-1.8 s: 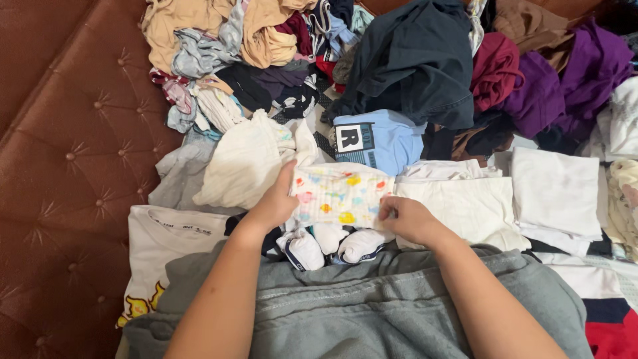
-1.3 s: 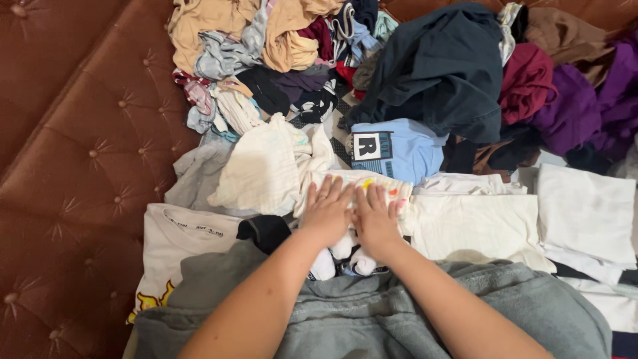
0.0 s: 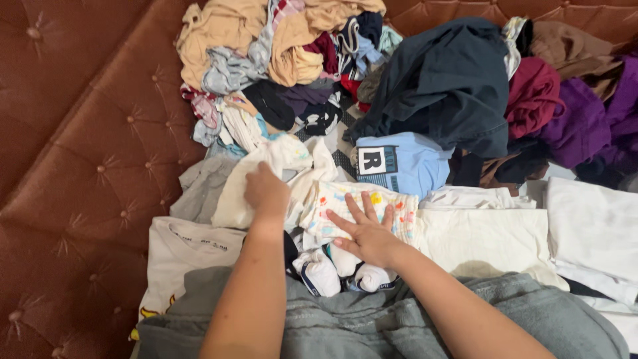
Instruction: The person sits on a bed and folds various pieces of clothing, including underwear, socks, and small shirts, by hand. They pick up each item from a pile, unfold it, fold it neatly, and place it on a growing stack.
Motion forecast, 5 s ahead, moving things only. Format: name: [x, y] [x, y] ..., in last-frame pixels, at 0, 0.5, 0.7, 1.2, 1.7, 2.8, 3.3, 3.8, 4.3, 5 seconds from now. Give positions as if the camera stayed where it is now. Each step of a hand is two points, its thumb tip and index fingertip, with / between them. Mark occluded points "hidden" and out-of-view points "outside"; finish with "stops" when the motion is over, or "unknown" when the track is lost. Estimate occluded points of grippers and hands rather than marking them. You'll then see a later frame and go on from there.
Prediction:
white cloth with teal and blue print: [264, 170] [270, 157] [305, 182] [336, 181] [389, 161] [363, 208] [361, 213] [360, 210] [354, 206] [354, 206]
white cloth with colorful vehicle print: [242, 126] [242, 126] [242, 126] [242, 126] [242, 126] [242, 126] [242, 126] [242, 126] [270, 142] [355, 192]
left hand: [286, 179]/[264, 165] [210, 129]/[235, 111] [234, 129]/[271, 117] [286, 124]/[319, 127] [315, 154]/[308, 126] [327, 224]/[326, 171] [326, 221]/[332, 203] [364, 253]/[357, 195] [300, 160]/[288, 157] [346, 191]/[335, 197]
right hand: [335, 244]/[329, 215] [339, 222]/[335, 205] [361, 200]/[340, 187] [413, 165]/[365, 167] [462, 159]/[458, 146] [402, 220]/[407, 192] [404, 225]/[397, 189] [357, 226]/[363, 193] [349, 225]/[355, 187] [401, 172]/[362, 184]

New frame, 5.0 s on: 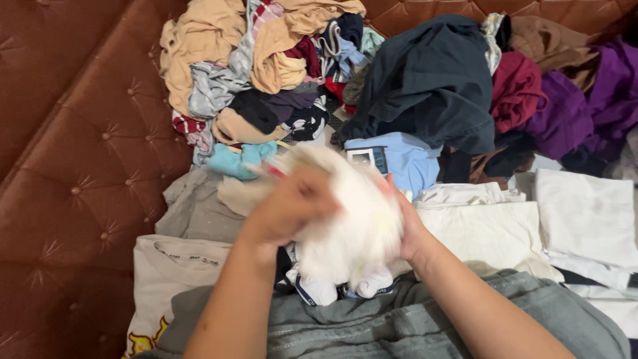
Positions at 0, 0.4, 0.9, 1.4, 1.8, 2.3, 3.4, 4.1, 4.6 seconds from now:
white cloth with colorful vehicle print: [339, 214] [360, 202] [339, 168] [364, 194] [384, 174] [385, 178] [364, 224] [351, 218] [355, 211]
white cloth with blue trees and orange print: hidden hidden [409, 168] [427, 181] stops
left hand: [333, 202]/[322, 209] [338, 186]/[322, 189] [308, 149]/[327, 145] [344, 172]/[356, 156] [343, 169]/[337, 125] [315, 163]/[311, 120] [308, 237]/[323, 228] [305, 224]/[320, 202] [365, 227]/[360, 195]
right hand: [389, 177]/[350, 190] [415, 165]/[394, 145] [445, 154]/[435, 129] [393, 181]/[367, 190] [428, 180]/[427, 124] [451, 172]/[447, 133] [411, 268]/[408, 252] [394, 228]/[382, 201] [362, 223]/[366, 190]

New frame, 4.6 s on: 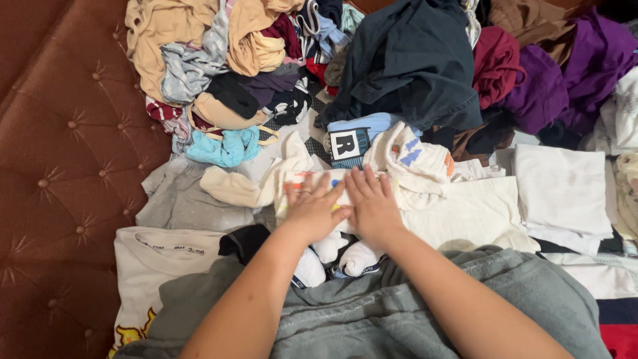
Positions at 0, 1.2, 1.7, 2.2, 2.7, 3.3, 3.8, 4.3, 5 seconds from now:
white cloth with colorful vehicle print: [337, 197] [316, 194] stops
white cloth with blue trees and orange print: [411, 163] [434, 183] [397, 181] [386, 192] [307, 196] [320, 184] [353, 152] [356, 194] [334, 184]
left hand: [351, 213]/[345, 181] [385, 207]/[382, 183] [382, 188]/[385, 170] [348, 167]/[366, 154] [268, 141]/[279, 126] [282, 142]/[292, 118] [250, 133]/[255, 136] [266, 145]/[276, 126] [282, 171]/[282, 148]
right hand: [347, 210]/[349, 176] [495, 109]/[443, 107] [410, 178]/[394, 137] [422, 158]/[405, 128] [447, 158]/[434, 160] [368, 158]/[343, 155] [447, 142]/[456, 114] [431, 141]/[439, 113] [388, 180]/[383, 158]

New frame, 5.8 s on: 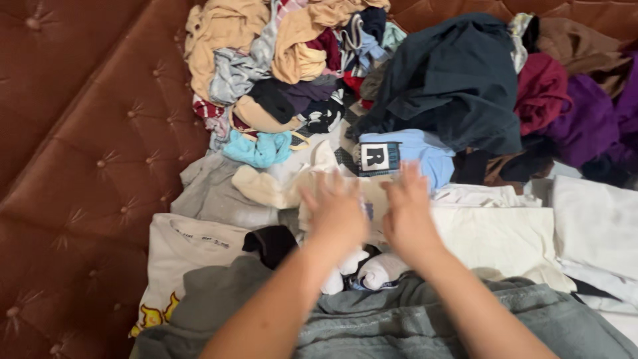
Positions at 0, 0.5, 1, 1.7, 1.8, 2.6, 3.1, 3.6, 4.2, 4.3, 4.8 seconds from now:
plain cream towel: [284, 185] [284, 185] [284, 185] [302, 147] [328, 159] [401, 199] [413, 201] [413, 199] [420, 160] [422, 154] [433, 141]
left hand: [359, 215]/[354, 186] [368, 241]/[359, 177] [365, 233]/[356, 180] [272, 131]/[277, 128] [273, 125]/[283, 119] [356, 157]/[355, 150] [359, 159]/[379, 166] [364, 167]/[387, 175] [310, 140]/[295, 110] [310, 132]/[295, 105] [298, 136]/[289, 119]
right hand: [393, 212]/[385, 183] [361, 222]/[371, 186] [364, 224]/[373, 185] [342, 250]/[336, 209] [347, 242]/[341, 203] [450, 178]/[380, 195] [413, 202]/[391, 189] [427, 186]/[402, 182] [479, 145]/[480, 144] [490, 147]/[490, 144] [506, 149]/[503, 130]

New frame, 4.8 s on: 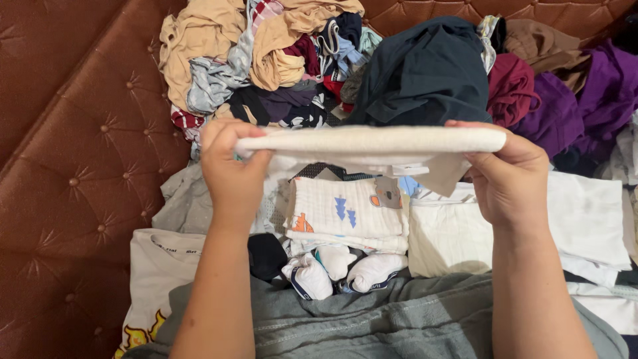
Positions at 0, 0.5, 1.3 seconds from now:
plain cream towel: [369, 148] [353, 191] [356, 197]
left hand: [269, 148]/[258, 132] [293, 175]/[276, 146] [296, 177]/[295, 176]
right hand: [467, 146]/[463, 128] [419, 188]/[420, 144] [429, 185]/[421, 176]

